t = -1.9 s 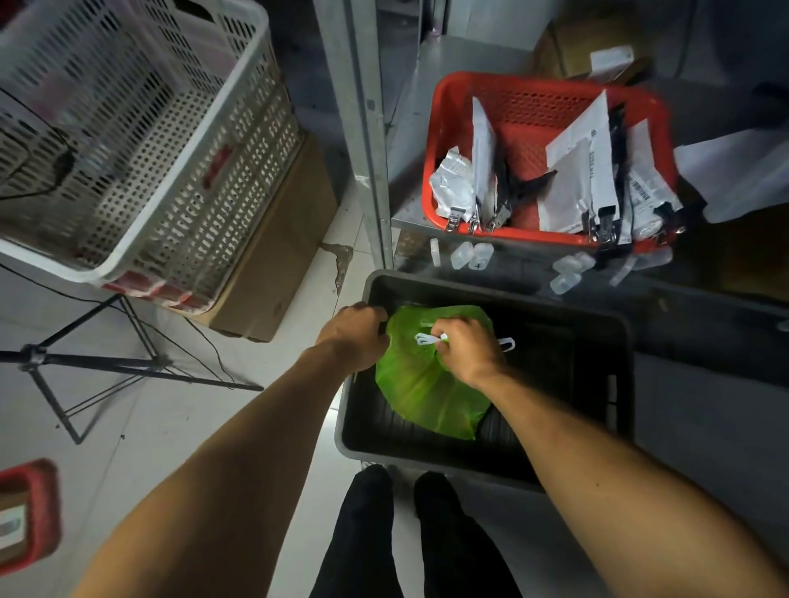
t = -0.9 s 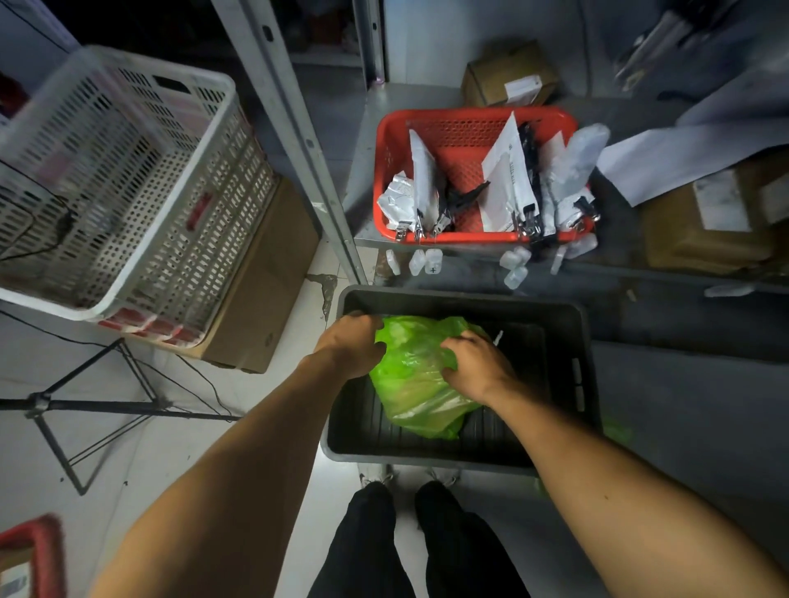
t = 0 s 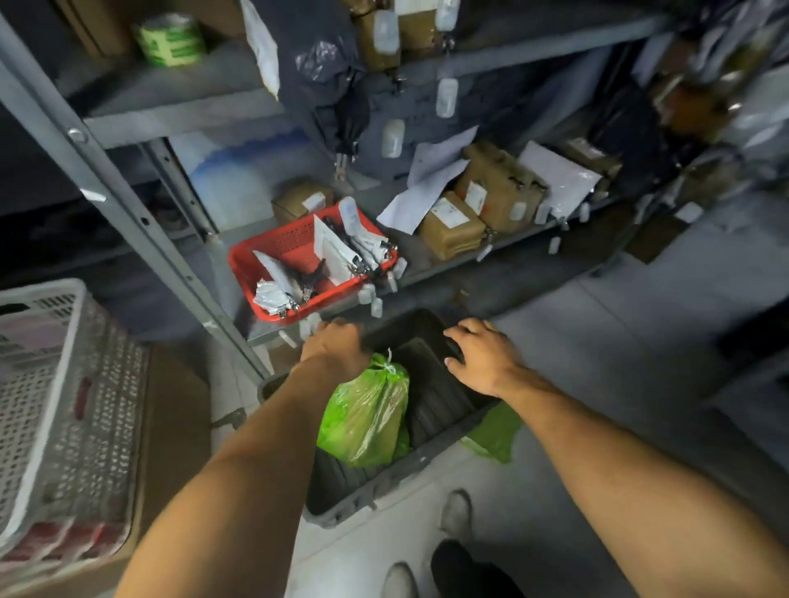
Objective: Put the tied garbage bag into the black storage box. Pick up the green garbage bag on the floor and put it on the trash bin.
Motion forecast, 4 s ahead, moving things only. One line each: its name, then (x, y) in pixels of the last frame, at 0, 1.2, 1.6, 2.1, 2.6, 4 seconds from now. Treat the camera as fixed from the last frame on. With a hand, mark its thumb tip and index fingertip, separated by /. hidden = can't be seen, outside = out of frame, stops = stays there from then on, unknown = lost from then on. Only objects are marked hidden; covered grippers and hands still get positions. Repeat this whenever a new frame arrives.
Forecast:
empty green garbage bag: (496, 433) (496, 433) (496, 433) (496, 433) (496, 433) (482, 406)
left hand: (371, 352)/(360, 334) (683, 472)/(653, 431) (668, 443)/(642, 404) (635, 376)/(611, 353) (622, 374)/(599, 358) (482, 445)/(481, 443)
right hand: (446, 359)/(446, 328) (788, 524)/(787, 472) (756, 464)/(747, 422) (708, 383)/(696, 356) (667, 360)/(651, 341) (519, 436)/(508, 426)

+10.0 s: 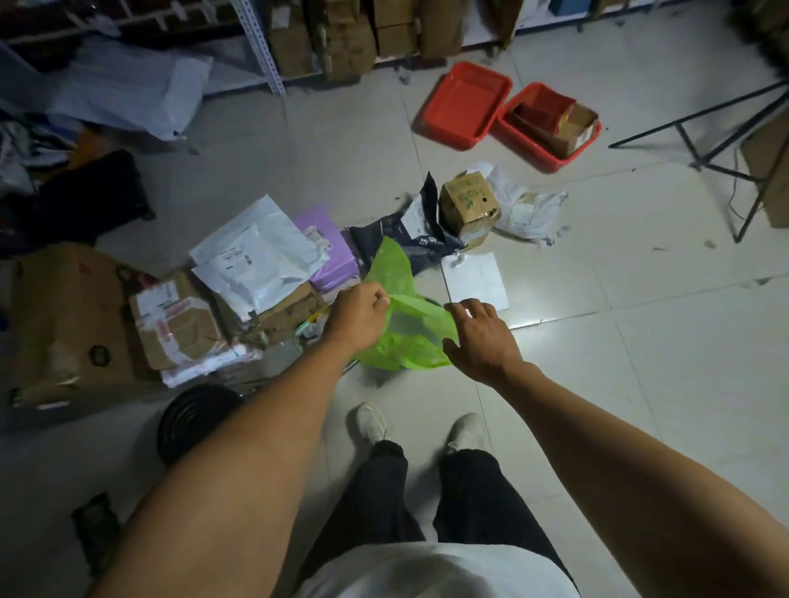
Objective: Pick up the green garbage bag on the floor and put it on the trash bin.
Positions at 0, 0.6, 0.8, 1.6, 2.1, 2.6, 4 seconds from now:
empty green garbage bag: (407, 318) (421, 319) (425, 316) (447, 317) (432, 306) (412, 319) (427, 322)
left hand: (382, 301)/(385, 309) (419, 291)/(421, 298) (406, 273)/(413, 281) (394, 295)/(399, 300) (373, 297)/(376, 302) (354, 314)/(359, 318) (410, 317)/(397, 304)
right hand: (448, 342)/(446, 303) (461, 347)/(476, 310) (477, 333)/(486, 312) (459, 317)/(463, 323) (444, 316)/(445, 329) (437, 326)/(439, 332) (424, 318)/(421, 327)

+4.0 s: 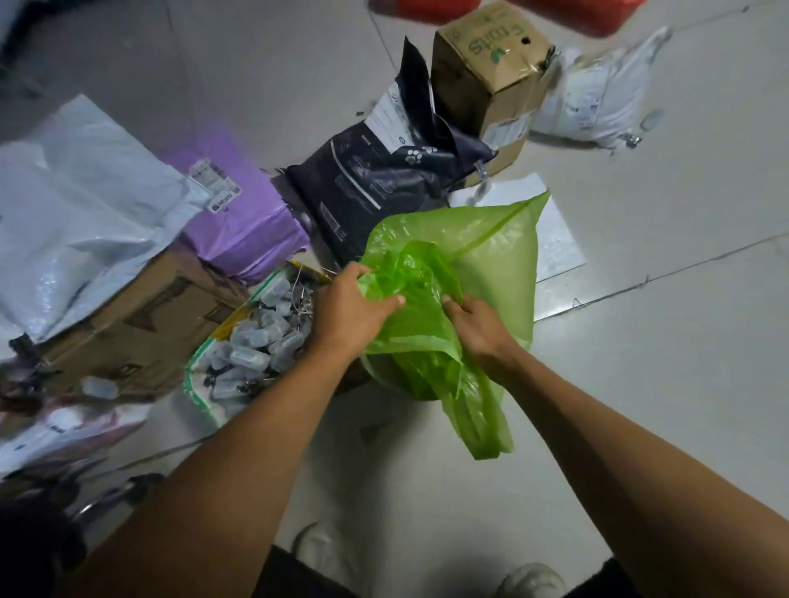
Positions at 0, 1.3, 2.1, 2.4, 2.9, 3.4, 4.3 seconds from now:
empty green garbage bag: (450, 302) (429, 306) (418, 318) (422, 320) (417, 325) (412, 337) (414, 334)
left hand: (406, 295)/(373, 272) (360, 296)/(353, 267) (384, 364)/(389, 328) (391, 347)/(398, 318) (386, 311)/(390, 287) (381, 291)/(385, 258) (399, 307)/(397, 259)
right hand: (440, 294)/(436, 317) (456, 269)/(458, 276) (480, 263)/(486, 261) (479, 274)/(482, 268) (477, 270)/(474, 267) (435, 276)/(428, 275) (469, 279)/(461, 274)

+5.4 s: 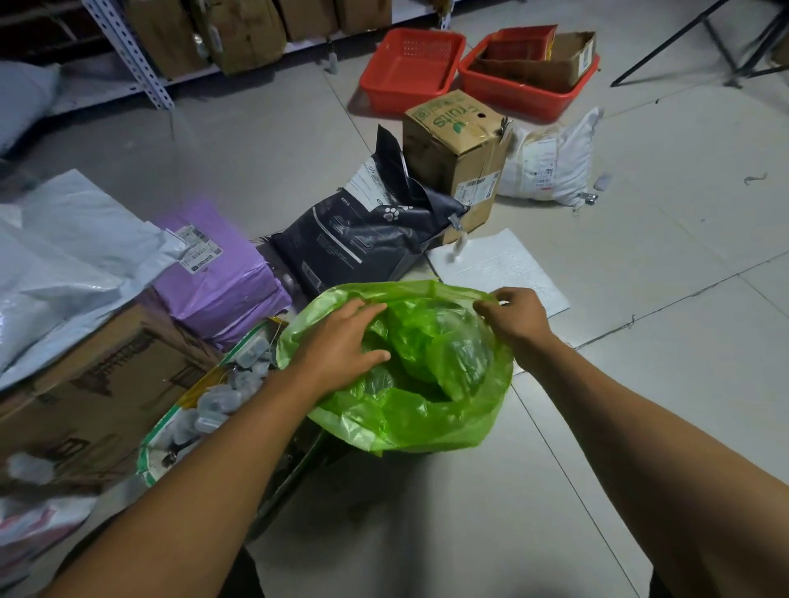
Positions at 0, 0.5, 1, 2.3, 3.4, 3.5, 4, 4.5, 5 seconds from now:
empty green garbage bag: (407, 365) (415, 379) (414, 387) (429, 390) (429, 382) (429, 386) (427, 388) (437, 334) (434, 337)
small gray trash bin: hidden hidden hidden hidden hidden hidden (425, 392) (433, 342) (431, 342)
left hand: (389, 352)/(382, 297) (387, 323)/(388, 291) (393, 363)/(392, 326) (395, 324)/(381, 339) (348, 303)/(359, 296) (355, 309)/(363, 315) (356, 362)/(355, 334) (380, 332)/(362, 314) (381, 385)/(368, 329)
right hand: (477, 304)/(477, 309) (459, 305)/(461, 265) (442, 325)/(438, 293) (437, 342)/(423, 297) (467, 295)/(451, 285) (462, 292)/(452, 290) (469, 324)/(474, 320) (507, 304)/(504, 305) (511, 314)/(504, 311)

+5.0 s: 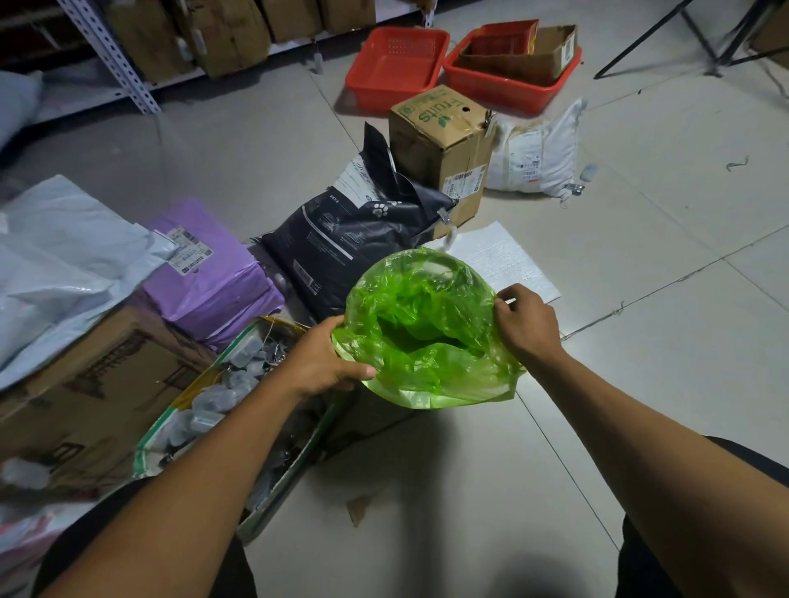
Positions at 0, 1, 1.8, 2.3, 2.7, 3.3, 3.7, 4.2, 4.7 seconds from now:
empty green garbage bag: (425, 328) (427, 331) (436, 376) (446, 406) (450, 405) (447, 415) (448, 414) (438, 368) (418, 321)
small gray trash bin: (423, 333) (424, 334) (436, 368) (450, 399) (453, 395) (451, 406) (453, 407) (437, 364) (419, 324)
left hand: (374, 376)/(360, 323) (374, 347)/(351, 324) (371, 358)/(362, 319) (383, 377)/(382, 333) (385, 369)/(386, 327) (389, 370)/(395, 330) (386, 386)/(390, 350) (380, 356)/(368, 340) (369, 334)/(354, 314)
right hand: (500, 302)/(494, 300) (489, 308)/(495, 303) (397, 386)/(387, 328) (410, 425)/(404, 371) (411, 422)/(408, 373) (426, 432)/(420, 413) (416, 436)/(420, 422) (430, 363)/(423, 363) (410, 384)/(426, 367)

